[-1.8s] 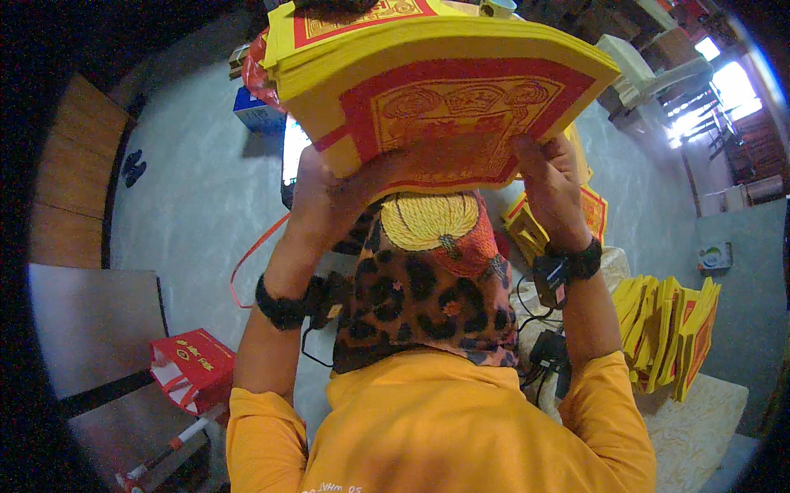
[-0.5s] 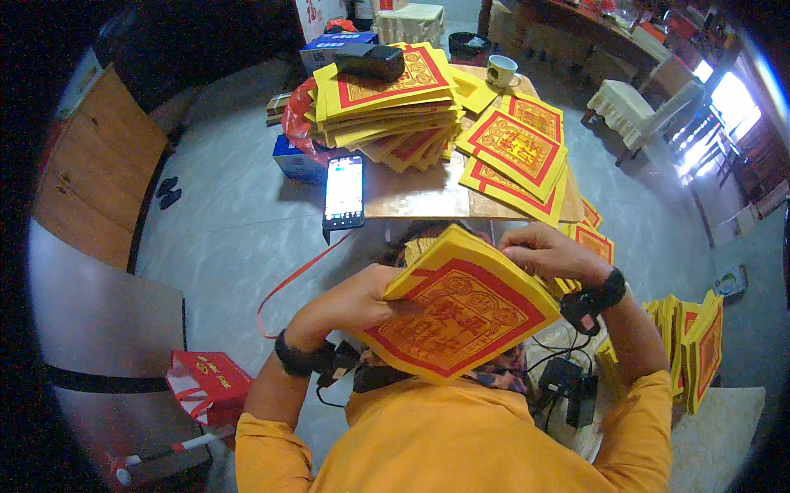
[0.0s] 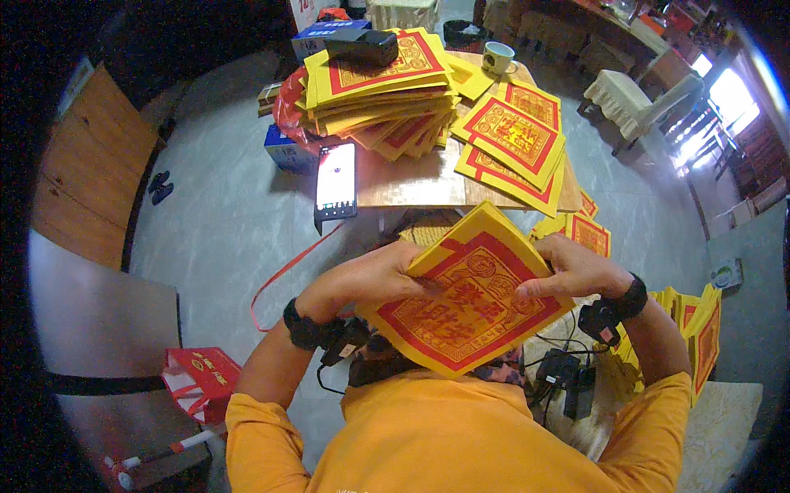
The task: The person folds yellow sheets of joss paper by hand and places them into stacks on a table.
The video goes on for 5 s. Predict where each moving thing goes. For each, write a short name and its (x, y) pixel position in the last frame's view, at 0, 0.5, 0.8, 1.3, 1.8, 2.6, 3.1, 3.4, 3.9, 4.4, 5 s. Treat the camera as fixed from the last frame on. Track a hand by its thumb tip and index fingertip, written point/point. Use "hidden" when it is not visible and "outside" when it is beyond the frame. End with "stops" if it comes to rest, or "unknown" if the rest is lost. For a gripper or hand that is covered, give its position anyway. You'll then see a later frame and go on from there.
yellow and red joss paper stack: (467, 296) (495, 318) (504, 265) (531, 242) (547, 238) (562, 223) (567, 226) (547, 230) (486, 253) (446, 298) (435, 279)
thin red string: hidden hidden hidden hidden hidden hidden hidden hidden hidden (447, 310) (434, 289)
left hand: (440, 301)/(452, 277) (410, 246)/(451, 232) (443, 302)/(461, 295) (419, 251)/(429, 255) (492, 309)/(489, 321) (472, 256)/(475, 249) (441, 255)/(447, 264) (414, 259)/(418, 264) (439, 298)/(440, 300) (431, 336)/(440, 327) (418, 336)/(423, 346)
right hand: (519, 299)/(514, 275) (584, 283)/(552, 257) (580, 243)/(553, 219) (589, 224)/(567, 206) (594, 219)/(581, 224) (601, 213)/(596, 220) (616, 216)/(606, 210) (606, 211)/(590, 194) (548, 278)/(550, 267) (454, 364)/(443, 337) (440, 335)/(429, 319)

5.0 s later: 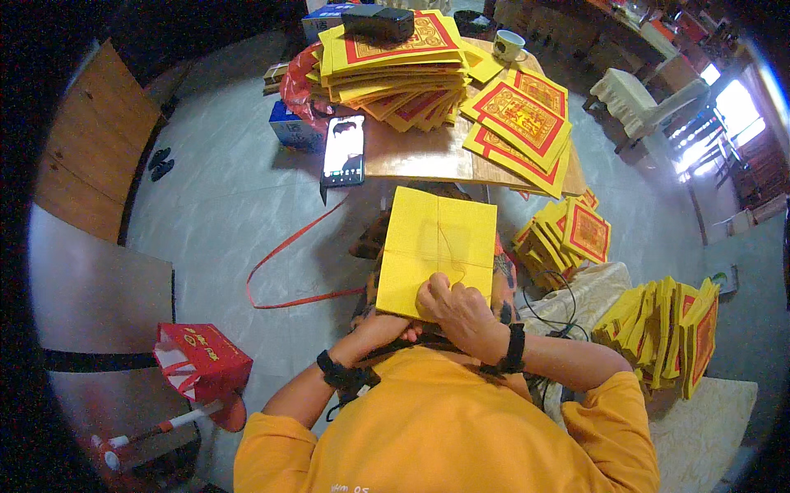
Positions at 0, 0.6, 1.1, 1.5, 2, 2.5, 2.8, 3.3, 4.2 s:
thin red string: (438, 261) (432, 261) (438, 264) (434, 241) (443, 241) (442, 252) (445, 251) (446, 248) (447, 266)
left hand: (419, 310)/(424, 322) (415, 341)/(409, 341) (444, 251)/(438, 250) (448, 194)/(445, 185) (446, 265)/(449, 261) (434, 230)/(440, 229) (446, 229)/(454, 218) (435, 225)/(442, 231) (452, 237)/(450, 249)
right hand: (443, 309)/(432, 291) (436, 319)/(419, 279) (434, 306)/(431, 287) (429, 253)/(423, 263) (447, 223)/(447, 232) (478, 229)/(472, 218) (465, 253)/(456, 241) (464, 256)/(459, 246) (467, 274)/(459, 273)

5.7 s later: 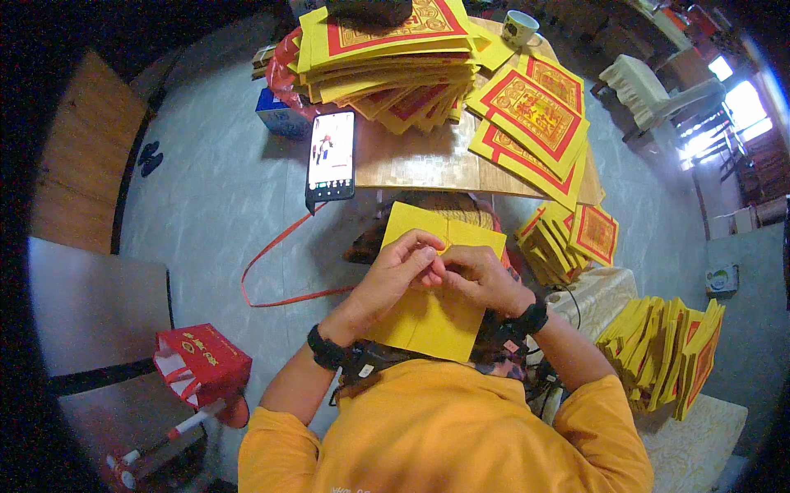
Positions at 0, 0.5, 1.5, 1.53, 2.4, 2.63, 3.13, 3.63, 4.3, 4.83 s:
thin red string: (439, 261) (437, 269) (427, 282) (426, 283) (427, 273) (426, 277) (422, 288) (416, 289) (419, 290) (415, 299)
left hand: (432, 254)/(441, 251) (430, 249)/(440, 242) (413, 275)/(412, 268) (411, 275)/(409, 270) (421, 283)/(432, 263) (420, 285)/(428, 276) (413, 295)/(410, 291) (416, 286)/(408, 289) (416, 299)/(413, 289) (406, 309)/(406, 304)
right hand: (443, 278)/(441, 269) (425, 288)/(433, 280) (435, 279)/(434, 279) (434, 280)/(434, 279) (439, 289)/(439, 282) (441, 290)/(436, 285) (434, 272)/(440, 279) (422, 292)/(422, 287) (422, 291)/(422, 292) (431, 304)/(427, 298)

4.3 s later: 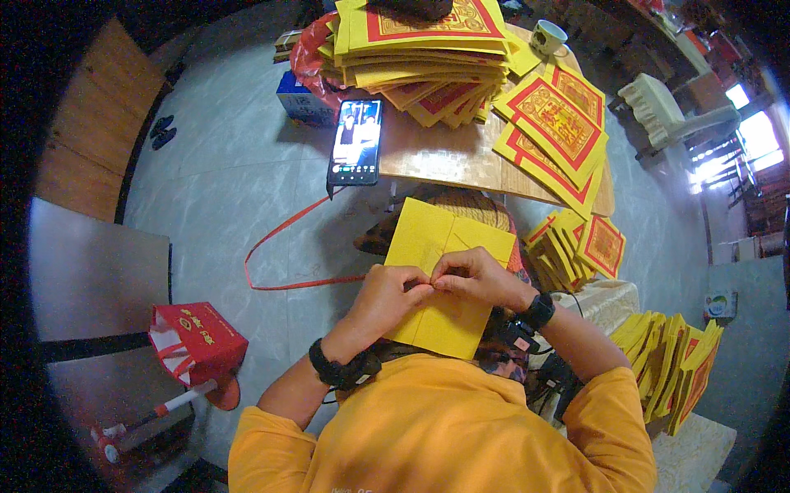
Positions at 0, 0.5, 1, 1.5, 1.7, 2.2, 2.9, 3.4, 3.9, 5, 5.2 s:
left hand: (428, 292)/(426, 282) (418, 300)/(418, 296) (418, 272)/(427, 265) (420, 281)/(426, 272) (416, 285)/(422, 278) (419, 292)/(415, 290) (419, 298)/(414, 291) (428, 295)/(444, 280) (436, 296)/(440, 287) stops
right hand: (436, 284)/(436, 285) (443, 298)/(439, 291) (434, 300)/(427, 289) (436, 301)/(431, 292) (437, 302)/(433, 294) (440, 301)/(434, 292) (447, 306)/(438, 299) (452, 304)/(444, 297) (440, 293)/(451, 278) (442, 296)/(449, 286) (443, 294)/(457, 288)

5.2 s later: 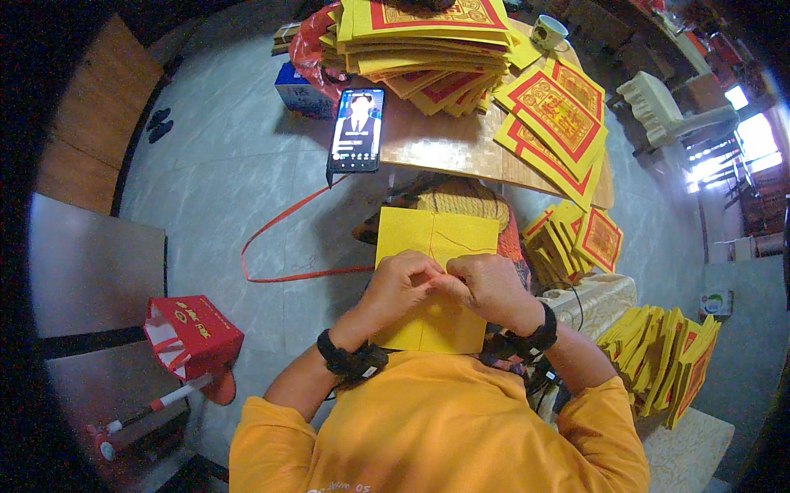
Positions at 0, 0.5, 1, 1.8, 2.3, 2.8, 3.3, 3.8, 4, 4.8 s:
yellow and red joss paper stack: (432, 280) (432, 280) (432, 280) (435, 280) (463, 304) (525, 277) (462, 270) (460, 268) (465, 278) (466, 255)
thin red string: (439, 274) (438, 272) (438, 273) (426, 288) (456, 278) (504, 237) (462, 265) (459, 262) (461, 269) hidden
left hand: (437, 286)/(435, 279) (435, 282)/(442, 269) (437, 283)/(433, 277) (376, 293)/(367, 267) (422, 274)/(429, 246) (392, 256)/(413, 214) (400, 263)/(405, 246) (392, 256)/(386, 232) (398, 257)/(401, 236) (386, 282)/(391, 253)
right hand: (444, 283)/(457, 278) (446, 284)/(446, 272) (440, 278)/(452, 272) (489, 286)/(486, 267) (459, 359)/(458, 318) (569, 261)/(559, 227) (513, 264)/(504, 247) (508, 267)/(505, 244) (514, 268)/(514, 240) (521, 261)/(522, 234)

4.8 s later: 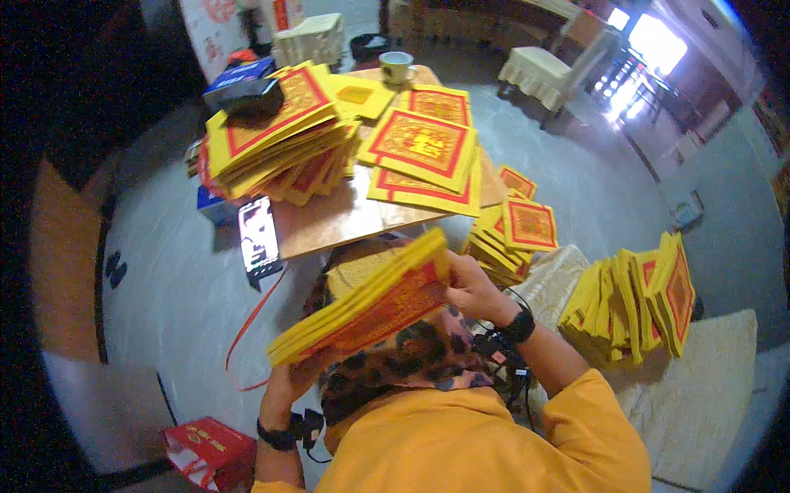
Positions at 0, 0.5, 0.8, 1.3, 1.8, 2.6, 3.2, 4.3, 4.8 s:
yellow and red joss paper stack: (368, 308) (407, 251) (566, 196) (534, 216) (514, 215) stops
left hand: (322, 352)/(320, 327) (364, 289)/(366, 280) (382, 287)/(374, 260) (345, 308)/(344, 288) (351, 311)/(350, 292) (354, 329)/(352, 313) (311, 308)/(307, 307) (233, 372)/(222, 356) (247, 386)/(236, 374)
right hand: (427, 291)/(419, 267) (433, 300)/(430, 264) (572, 214)/(579, 205) (551, 223)/(569, 225) (451, 133)/(457, 110) (447, 221)/(445, 212) (433, 305)/(430, 296) (450, 138)/(456, 115) (441, 141)/(443, 117)

